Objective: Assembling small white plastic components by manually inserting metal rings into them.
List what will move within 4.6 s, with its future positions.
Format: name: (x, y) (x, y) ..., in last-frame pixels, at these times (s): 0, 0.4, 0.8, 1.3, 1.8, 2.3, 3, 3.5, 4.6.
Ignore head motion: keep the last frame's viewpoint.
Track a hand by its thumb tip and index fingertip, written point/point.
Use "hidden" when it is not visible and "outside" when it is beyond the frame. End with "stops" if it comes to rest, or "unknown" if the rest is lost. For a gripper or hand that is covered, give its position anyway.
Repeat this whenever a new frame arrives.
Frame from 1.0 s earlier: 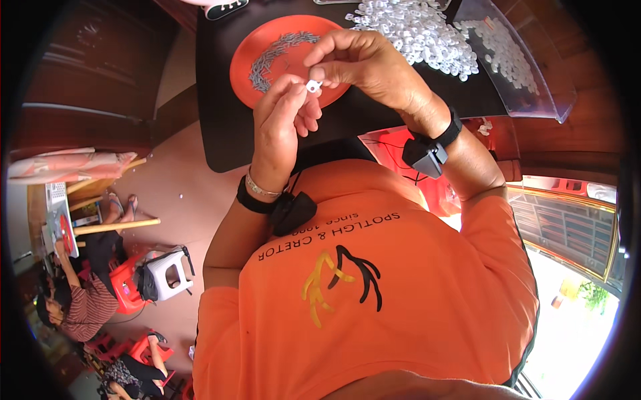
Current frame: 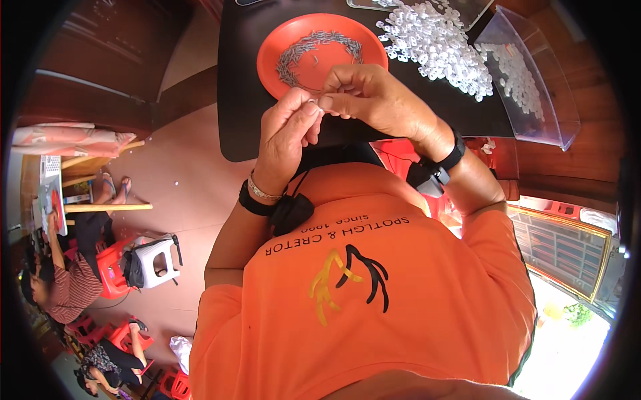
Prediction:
white plastic two-hole piece: (314, 102) (293, 100) (293, 101) (307, 95) (320, 96) (322, 100) (324, 104) (332, 110) (314, 105)
left hand: (308, 102)/(317, 112) (287, 100)/(294, 114) (289, 101)/(294, 115) (302, 95)/(307, 110) (315, 97)/(323, 108) (319, 99)/(321, 115) (323, 102)/(319, 120) (330, 112)/(324, 123) (310, 105)/(309, 120)
right hand: (325, 106)/(328, 107) (324, 49)/(326, 44) (319, 56)/(323, 50) (334, 50)/(329, 49) (319, 79)/(326, 93) (321, 85)/(323, 94) (329, 89)/(330, 102) (334, 98)/(341, 104) (395, 40)/(394, 33)

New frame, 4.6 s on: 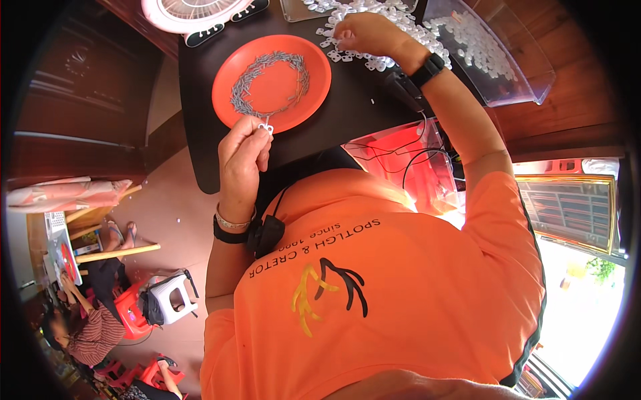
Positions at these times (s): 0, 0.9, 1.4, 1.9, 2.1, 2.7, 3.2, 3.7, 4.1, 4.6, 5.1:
white plastic two-hole piece: (265, 128) (269, 120) (270, 110) (271, 114) (249, 110) (260, 118) (261, 119) (265, 125) (265, 124) (267, 122) (272, 125)
small metal pin: (267, 120) (271, 111) (271, 100) (270, 106) (246, 100) (259, 110) (262, 111) (266, 116) (265, 117) hidden hidden
white plastic two-hole cap: hidden hidden (289, 68) (277, 102) (258, 106) (258, 103) (266, 98) (265, 105) (263, 110) (266, 117) (272, 123)
left hand: (262, 129)/(265, 143) (263, 122)/(270, 133) (267, 108)/(274, 116) (265, 116)/(274, 121) (245, 113)/(261, 114) (256, 119)/(268, 119) (258, 119)/(263, 131) (263, 125)/(262, 140) (261, 126)/(266, 137) (261, 125)/(272, 133) (259, 120)/(272, 128)
right hand: (342, 41)/(341, 35) (345, 33)/(341, 28) (297, 67)/(280, 61) (280, 99)/(273, 98) (292, 69)/(284, 66) (265, 107)/(259, 106) (274, 98)/(262, 96) (274, 104)/(260, 100) (270, 109)/(261, 106) (275, 131)/(262, 116) (273, 138)/(264, 115)

